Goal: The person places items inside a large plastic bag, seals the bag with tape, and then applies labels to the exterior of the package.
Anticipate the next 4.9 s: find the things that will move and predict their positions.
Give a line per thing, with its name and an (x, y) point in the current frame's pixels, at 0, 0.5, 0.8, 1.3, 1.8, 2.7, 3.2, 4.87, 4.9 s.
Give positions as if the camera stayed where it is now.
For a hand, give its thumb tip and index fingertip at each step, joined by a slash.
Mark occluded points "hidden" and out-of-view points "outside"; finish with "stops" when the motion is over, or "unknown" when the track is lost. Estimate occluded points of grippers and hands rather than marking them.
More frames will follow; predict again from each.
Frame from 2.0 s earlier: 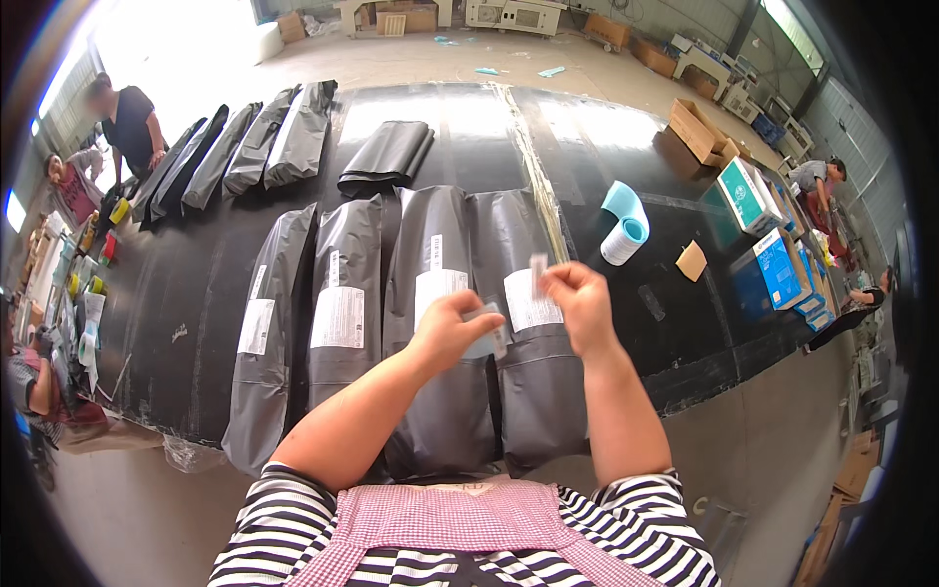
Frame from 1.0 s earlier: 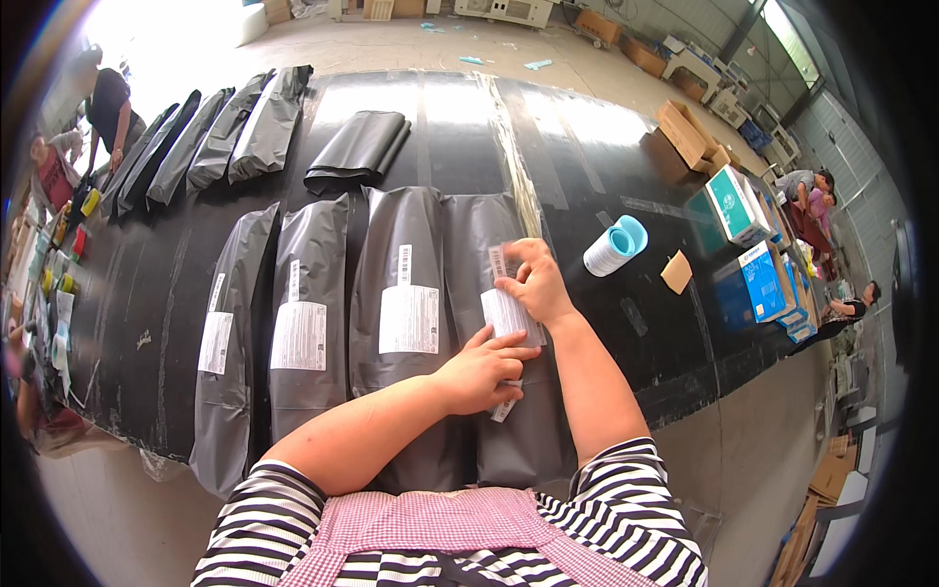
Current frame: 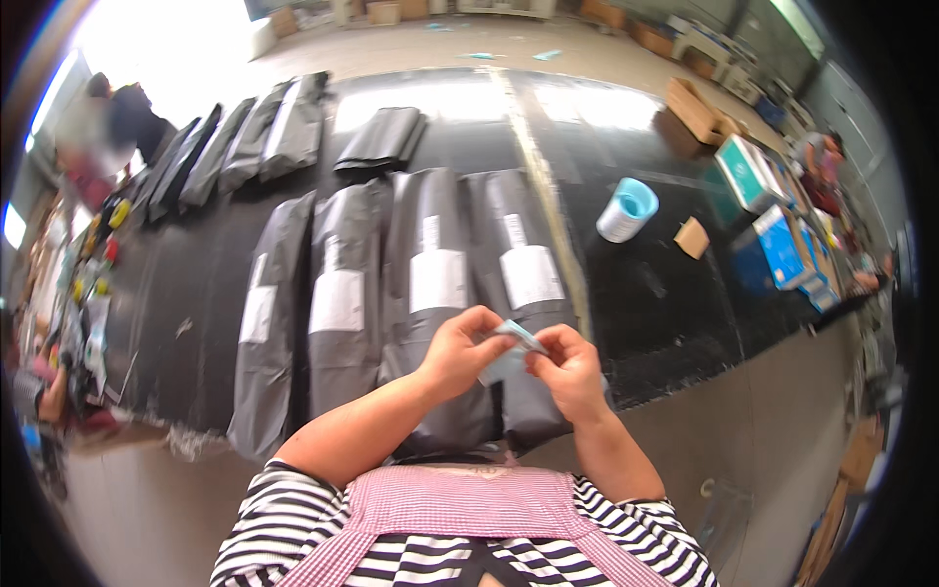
light blue label backing paper: (511, 352) (406, 474) (416, 493) hidden hidden hidden hidden hidden hidden
long gray mailer package: (270, 323) (270, 323) (270, 323) (270, 323) (296, 324) (303, 296) stops
long gray mailer package: (345, 311) (345, 311) (345, 311) (345, 311) (352, 322) (415, 269) stops
long gray mailer package: (531, 301) (531, 301) (531, 301) (531, 301) (527, 301) (454, 323) stops
left hand: (513, 342)/(506, 339) (379, 466)/(393, 463) (372, 527)/(388, 513) (330, 504)/(337, 494) (318, 401)/(271, 338) (342, 518)/(341, 499) (332, 569)/(326, 562) (355, 542)/(354, 538) (356, 543)/(354, 539)
right hand: (529, 355)/(534, 347) (414, 483)/(402, 435) (420, 491)/(411, 479) (497, 453)/(495, 449) (527, 354)/(573, 288) (296, 484)/(287, 447) (323, 440)/(323, 430) (288, 379)/(288, 371) (289, 379)/(290, 371)

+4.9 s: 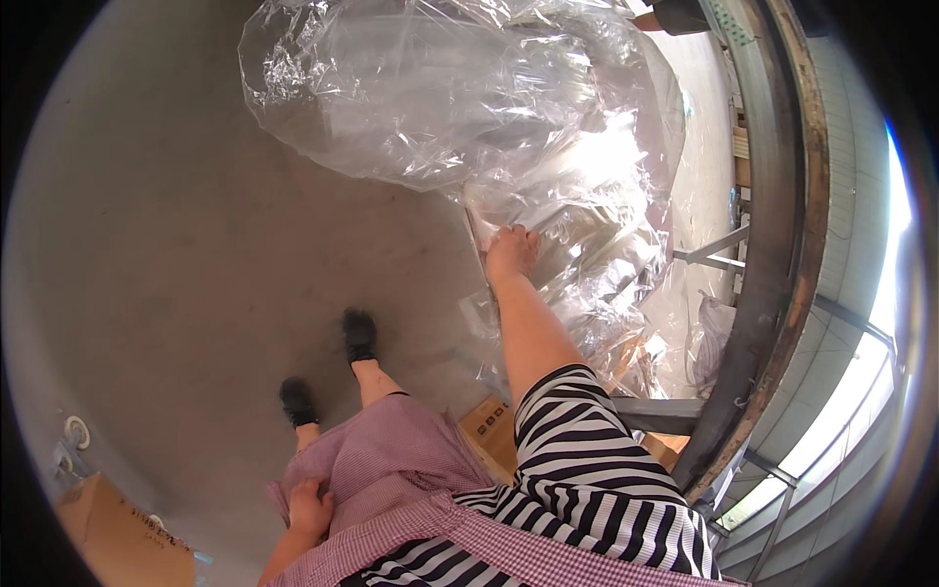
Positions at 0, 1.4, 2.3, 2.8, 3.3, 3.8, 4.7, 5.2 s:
large clear plastic bag: (536, 213) (671, 467) hidden hidden hidden hidden hidden (802, 316)
left hand: (331, 495)/(322, 479) (314, 486)/(301, 458) unknown
right hand: (492, 242)/(503, 238) (469, 416)/(482, 410) outside outside outside/(753, 586) (822, 522)/(838, 500) (760, 533)/(754, 527) (831, 436)/(846, 422)

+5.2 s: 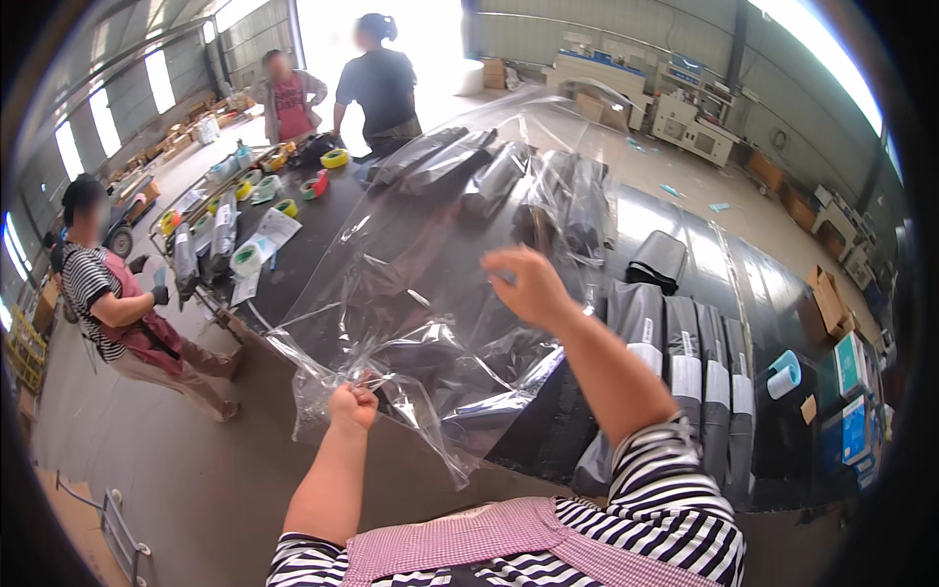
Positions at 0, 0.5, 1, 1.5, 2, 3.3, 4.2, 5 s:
long gray mailer package: (634, 345) (634, 345) (624, 383) (604, 412) (539, 456) (480, 474) (512, 415) (528, 370)
large clear plastic bag: (448, 286) (472, 290) (459, 313) (469, 311) (456, 334) (496, 338) (479, 341) (487, 337)
left hand: (342, 382)/(352, 377) (373, 395)/(373, 401) (395, 454)/(417, 414) (446, 416)/(462, 390) (471, 428)/(468, 420) (440, 463)/(433, 377) (372, 436)/(376, 400) (351, 450)/(376, 446)
right hand: (501, 272)/(492, 253) (555, 342)/(562, 326) (619, 380)/(659, 346) (602, 452)/(659, 415) outside/(536, 551) (491, 568)/(487, 525) (498, 467)/(566, 438) (508, 436)/(515, 422)

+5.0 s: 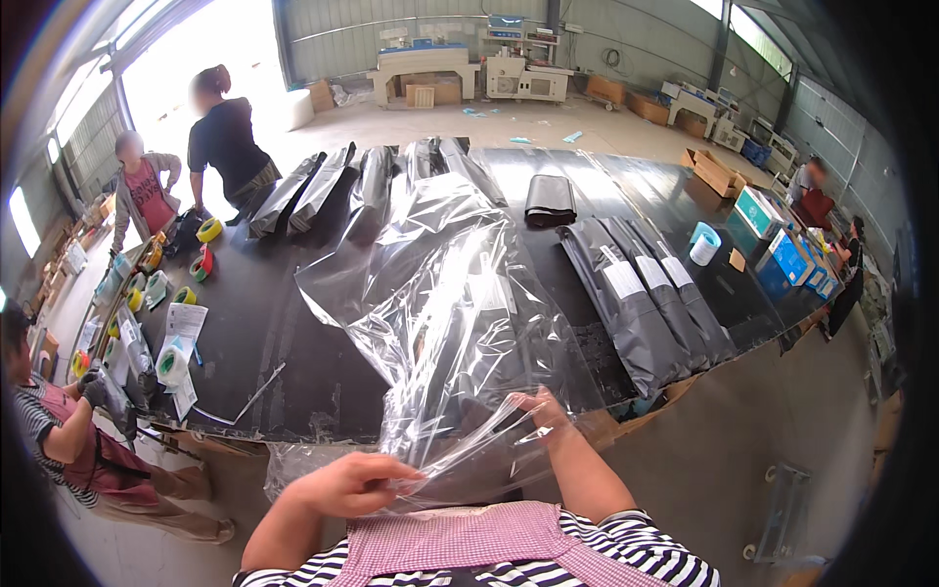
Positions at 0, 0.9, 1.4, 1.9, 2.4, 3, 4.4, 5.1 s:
long gray mailer package: (491, 338) (520, 315) (516, 307) (511, 293) (527, 292) stops
long gray mailer package: (624, 301) (624, 301) (624, 301) (624, 301) (624, 301) (615, 332) (543, 508) (467, 277)
large clear plastic bag: (448, 323) (440, 328) (424, 340) (432, 346) (444, 364) (477, 372) (461, 387) (453, 368)
left hand: (394, 491)/(416, 471) (376, 470)/(386, 453) (383, 515)/(383, 506) (374, 516)/(376, 511) (347, 517)/(351, 493) (394, 511)/(398, 503) (471, 501)/(464, 464) (435, 522)/(433, 503)
right hand: (509, 400)/(505, 388) (518, 364)/(570, 347) (533, 375)/(580, 360) (520, 368)/(576, 349) (625, 446)/(612, 429) (625, 373)/(645, 326) (609, 560)/(574, 526) (482, 318)/(498, 296)

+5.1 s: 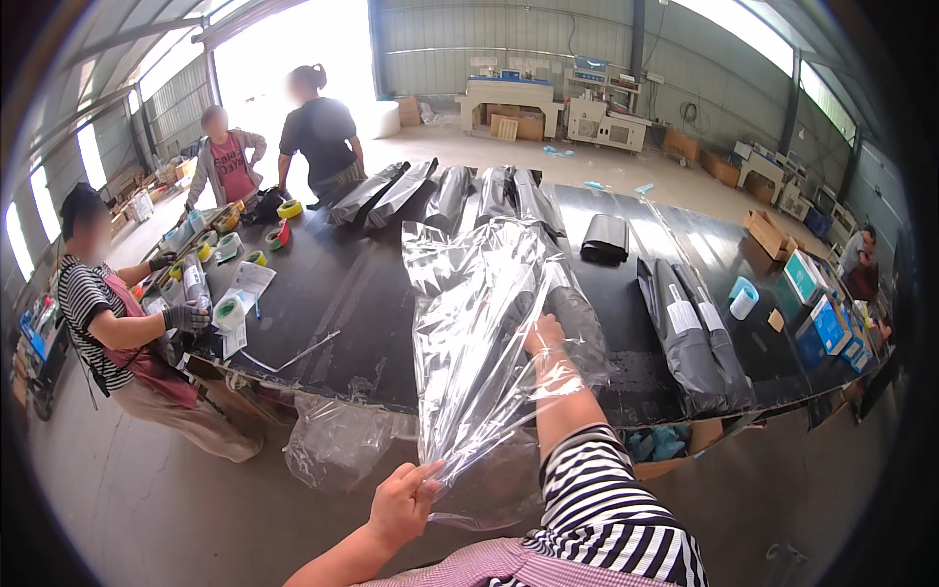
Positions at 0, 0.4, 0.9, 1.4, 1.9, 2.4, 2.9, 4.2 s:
long gray mailer package: (521, 286) (541, 315) stops
long gray mailer package: (684, 335) (684, 335) (675, 337) (646, 450) (531, 513) (523, 441) (489, 302) (504, 325)
long gray mailer package: (717, 335) (717, 335) (717, 335) (717, 335) (717, 335) (717, 335) (717, 335) (658, 444)
large clear plastic bag: (491, 345) (523, 360) (536, 358) (521, 359) (513, 356) (506, 348) (507, 327) (536, 350)
left hand: (438, 479)/(442, 463) (425, 480)/(422, 476) (442, 482)/(426, 470) (468, 473)/(465, 458) (461, 359)/(467, 379) (475, 470)/(481, 430) (450, 480)/(456, 444) (454, 425)/(448, 411)
right hand: (527, 327)/(546, 311) (598, 502)/(607, 471) (670, 368)/(704, 348) (667, 516)/(651, 496) outside/(589, 580) (557, 507)/(536, 484) (469, 341)/(481, 336) (678, 531)/(659, 505)

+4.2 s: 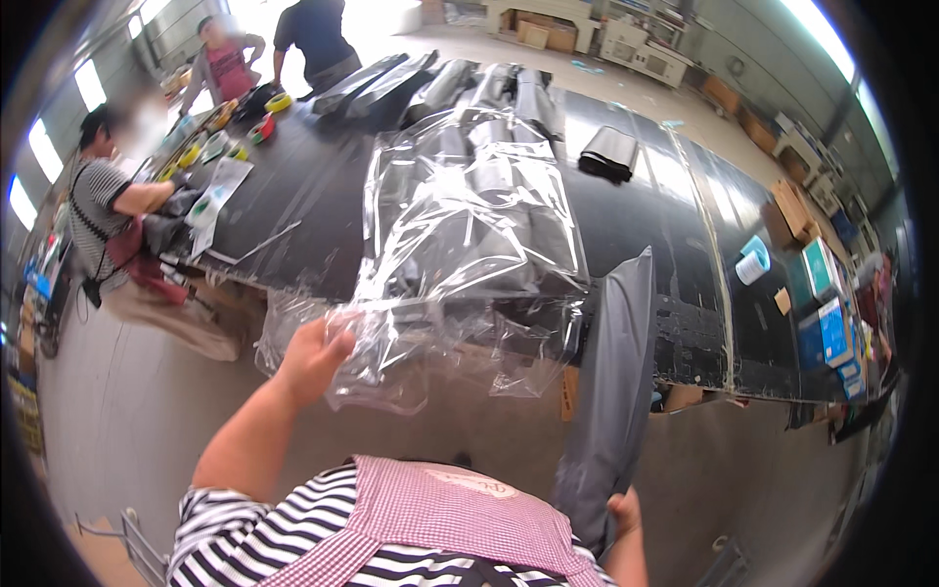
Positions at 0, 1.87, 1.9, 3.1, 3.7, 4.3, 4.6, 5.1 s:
long gray mailer package: (610, 396) (383, 228) stops
large clear plastic bag: (467, 257) (454, 258) (455, 260) (468, 310) (468, 311) (449, 322) (450, 307) (451, 237)
left hand: (353, 332)/(363, 315) (346, 397)/(326, 347) (343, 398)/(322, 348) (342, 445)/(339, 430) (309, 470)/(313, 456) (310, 406)/(310, 378) (302, 371)/(307, 370) (317, 249)/(319, 236)
right hand: (611, 505)/(602, 465) (493, 328)/(516, 293) (512, 341)/(535, 308) (594, 459)/(597, 454) (621, 487)/(617, 482) (593, 416)/(619, 373) (603, 383)/(591, 375) (592, 250)/(590, 247)

